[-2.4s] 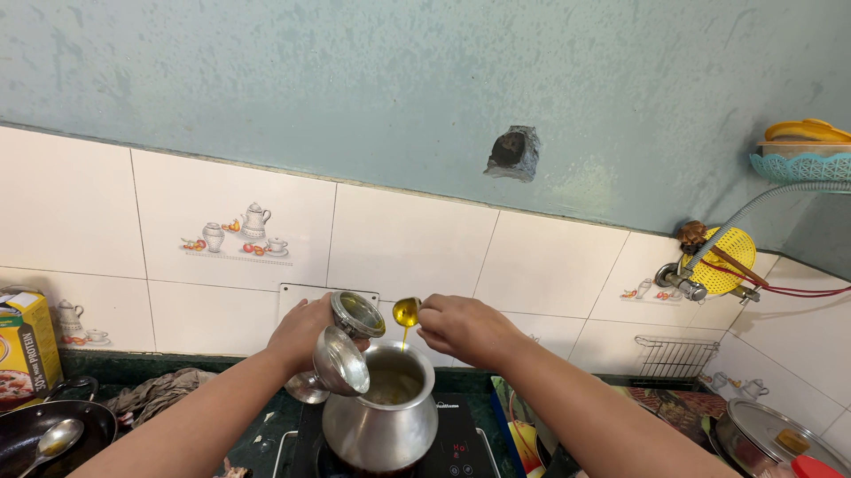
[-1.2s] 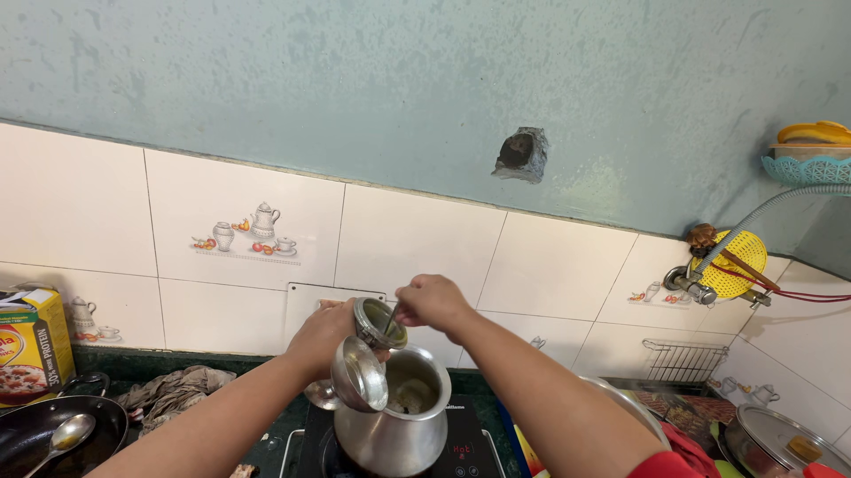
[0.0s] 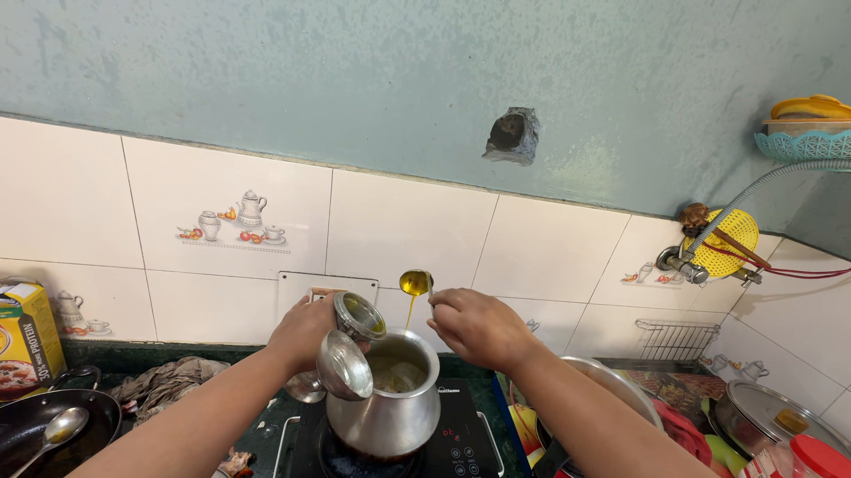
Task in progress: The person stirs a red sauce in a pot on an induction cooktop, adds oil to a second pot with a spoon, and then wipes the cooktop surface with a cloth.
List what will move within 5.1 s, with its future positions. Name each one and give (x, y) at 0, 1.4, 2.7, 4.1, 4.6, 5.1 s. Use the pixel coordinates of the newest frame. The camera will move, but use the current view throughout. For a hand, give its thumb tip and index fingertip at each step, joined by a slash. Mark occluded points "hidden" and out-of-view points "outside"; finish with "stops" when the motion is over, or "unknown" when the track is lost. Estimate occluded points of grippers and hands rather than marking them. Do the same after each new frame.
small steel oil spoon: (419, 283) (390, 304) (373, 313) (411, 319) (409, 296) (377, 331)
left hand: (378, 353)/(348, 306) (370, 352)/(345, 303) (374, 356)/(349, 309) (353, 336)/(342, 309) (350, 344)/(343, 313) (369, 348)/(361, 314)
right hand: (434, 322)/(442, 324) (413, 259)/(418, 269) (393, 289)/(397, 301) (421, 292)/(435, 308) (420, 333)/(429, 329) (368, 310)/(382, 319)

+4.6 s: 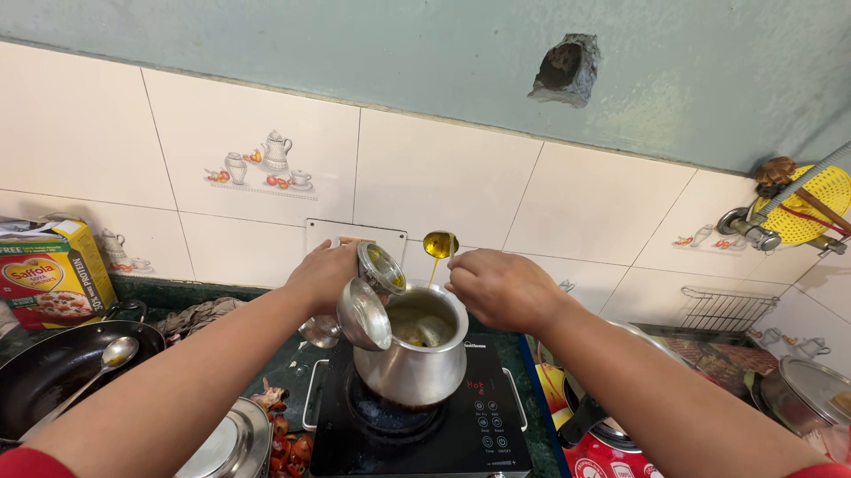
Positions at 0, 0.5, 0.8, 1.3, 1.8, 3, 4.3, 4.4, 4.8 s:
small steel oil spoon: (443, 246) (407, 281) (408, 273) (429, 265) (440, 255) (401, 267) (395, 253) (391, 250) (379, 235)
left hand: (380, 292)/(373, 261) (399, 297)/(391, 262) (400, 300)/(392, 261) (383, 296)/(380, 253) (376, 294)/(368, 259) (395, 302)/(384, 259) (399, 300)/(384, 261) (390, 292)/(388, 270) (391, 269)/(388, 250)
right hand: (454, 285)/(463, 281) (399, 259)/(413, 268) (404, 247)/(412, 261) (456, 214)/(465, 230) (455, 272)/(463, 275) (410, 241)/(414, 254) (397, 223)/(407, 236) (389, 227)/(406, 242) (417, 214)/(392, 232)

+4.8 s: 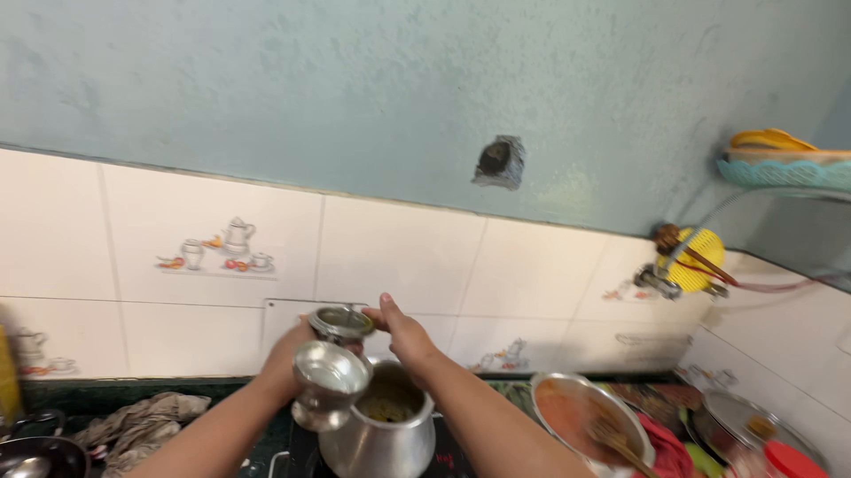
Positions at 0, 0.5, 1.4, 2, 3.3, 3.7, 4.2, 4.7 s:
steel oil pot with hinged lid: (331, 368) (361, 362) outside outside outside outside outside outside
small steel oil spoon: (348, 315) (366, 306) hidden hidden hidden hidden hidden hidden
left hand: (362, 349)/(357, 328) (383, 347)/(368, 329) outside outside outside outside outside/(563, 472) outside
right hand: (386, 294)/(360, 310) (405, 329)/(381, 324) outside outside outside outside outside outside/(658, 457)

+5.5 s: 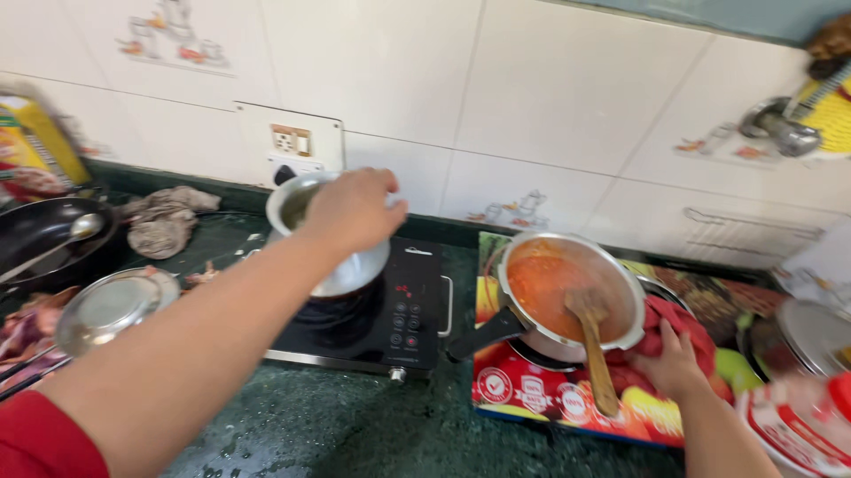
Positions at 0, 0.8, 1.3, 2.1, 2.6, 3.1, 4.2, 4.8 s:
round aluminium pot: (326, 239) (326, 239) (326, 239) (342, 234) (191, 191) (173, 207) (161, 208) (161, 208)
red cloth: (672, 340) (558, 283) (409, 208) (347, 271) (223, 230) (214, 243) (432, 263) (388, 325)
left hand: (404, 201)/(390, 194) (217, 152)/(222, 153) (198, 328)/(261, 319) (298, 228)/(305, 223) (144, 188)/(156, 192) (149, 205)/(155, 209) (229, 214)/(243, 223) (238, 231)/(240, 245)

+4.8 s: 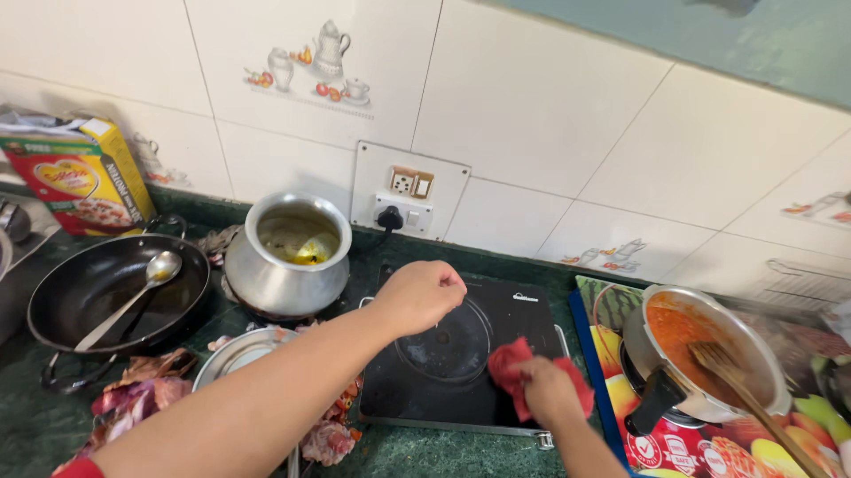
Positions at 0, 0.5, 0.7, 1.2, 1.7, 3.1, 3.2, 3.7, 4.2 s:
red cloth: (529, 377) (508, 393) (427, 396) (426, 403) (559, 426) (545, 440) (560, 415) (560, 409) (528, 448)
left hand: (448, 298)/(452, 313) (415, 276)/(413, 296) (402, 271)/(390, 286) (416, 271)/(404, 266) (425, 300)/(416, 307) (413, 246)/(416, 261) (417, 248)/(418, 262) (383, 236)/(386, 253) (329, 198)/(339, 208)
right hand: (535, 379)/(507, 370) (526, 384)/(533, 379) (448, 394)/(447, 376) (454, 384)/(433, 365) (572, 430)/(564, 405) (557, 426)/(536, 400) (585, 397)/(575, 376) (583, 394)/(587, 389) (550, 434)/(538, 430)

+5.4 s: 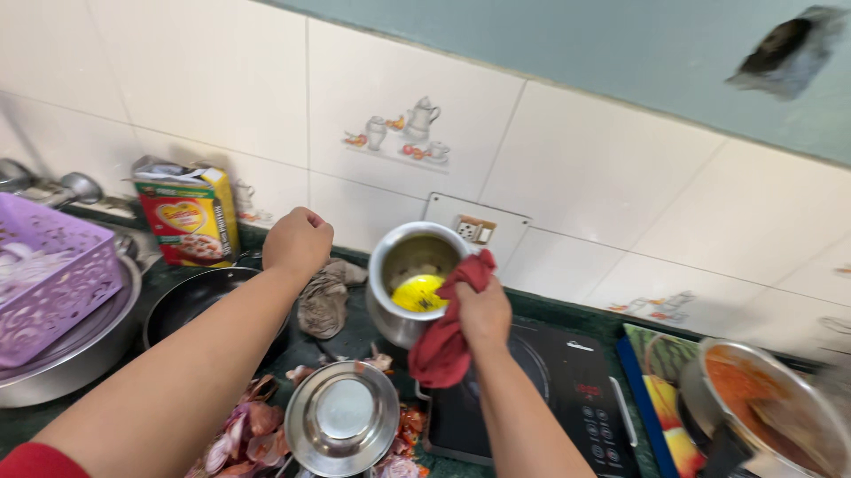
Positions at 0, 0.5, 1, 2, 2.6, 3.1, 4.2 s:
round aluminium pot: (415, 284) (514, 339) (522, 348) stops
red cloth: (448, 332) (547, 393) (684, 455) outside stops
wooden spatula: (838, 474) (838, 474) (838, 474) (838, 474) outside outside outside
left hand: (316, 229)/(321, 232) (436, 251)/(437, 257) (548, 271)/(545, 281) outside/(728, 467) (746, 476)/(704, 447) (723, 463)/(685, 438) (720, 466)/(691, 434)
right hand: (460, 281)/(471, 280) (562, 344)/(573, 349) (705, 387)/(712, 391) outside outside outside outside

